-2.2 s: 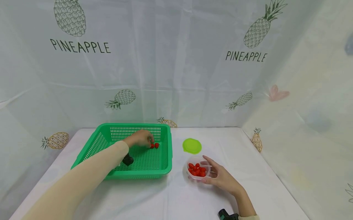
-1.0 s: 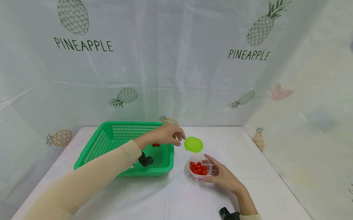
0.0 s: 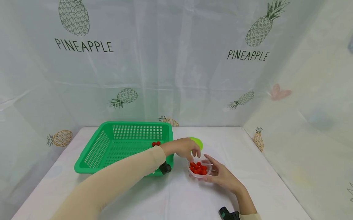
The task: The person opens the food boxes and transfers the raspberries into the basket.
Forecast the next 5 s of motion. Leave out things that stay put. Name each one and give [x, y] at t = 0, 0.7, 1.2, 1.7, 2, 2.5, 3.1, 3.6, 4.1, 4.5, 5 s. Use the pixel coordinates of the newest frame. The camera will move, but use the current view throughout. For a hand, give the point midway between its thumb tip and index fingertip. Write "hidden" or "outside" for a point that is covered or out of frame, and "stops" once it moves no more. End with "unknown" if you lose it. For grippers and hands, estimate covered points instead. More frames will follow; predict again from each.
small red berry: hidden hidden hidden hidden [195, 164] [195, 159] [186, 142] [159, 125] [150, 127] [149, 131] [148, 140]
left hand: [198, 162] [197, 166] [196, 165] [196, 166] [196, 167] [197, 162] [187, 144] [159, 128] [150, 131] [149, 135] [148, 144]

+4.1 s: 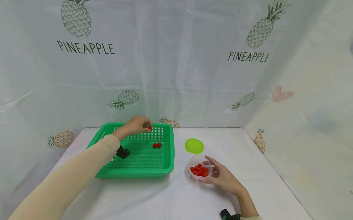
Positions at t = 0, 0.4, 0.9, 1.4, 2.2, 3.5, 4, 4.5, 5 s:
small red berry: [151, 128] [150, 132] [149, 141] [151, 144] [151, 145] hidden [150, 145] stops
left hand: [150, 132] [149, 136] [148, 145] [150, 148] [150, 148] [173, 143] [196, 162] [199, 169] [199, 172]

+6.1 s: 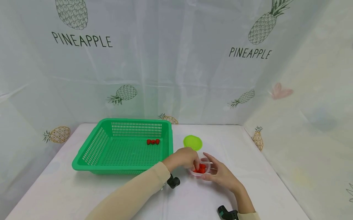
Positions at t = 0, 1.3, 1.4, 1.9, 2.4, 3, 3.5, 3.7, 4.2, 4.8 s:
small red berry: hidden [169, 133] [165, 132] [151, 129] [143, 130] [142, 137] [144, 141] stops
left hand: [197, 173] [169, 133] [166, 132] [152, 128] [144, 131] [143, 138] [145, 141] [145, 142] [145, 142] [150, 136]

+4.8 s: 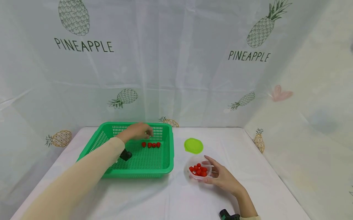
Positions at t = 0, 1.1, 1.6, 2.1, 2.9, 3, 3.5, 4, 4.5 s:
left hand: [151, 139] [191, 149] [201, 163] [205, 169] stops

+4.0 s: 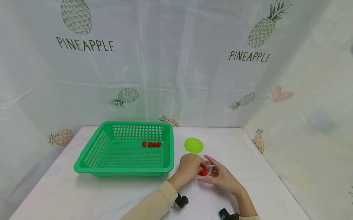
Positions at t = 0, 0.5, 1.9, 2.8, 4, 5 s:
small red berry: hidden hidden [167, 129] [139, 130] [140, 142] [141, 143]
left hand: [205, 170] [205, 169] [167, 130] [138, 131] [138, 143] [140, 143]

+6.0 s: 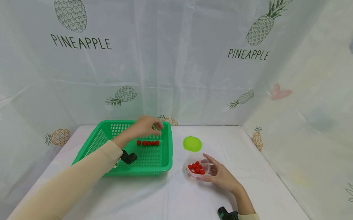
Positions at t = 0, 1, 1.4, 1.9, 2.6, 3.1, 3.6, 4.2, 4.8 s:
small red berry: hidden hidden hidden hidden hidden [203, 171] [201, 165] [183, 141] [150, 127]
left hand: [162, 133] [201, 163] [205, 167] [203, 170] [205, 174] [205, 174] [204, 167] [184, 144] [151, 130]

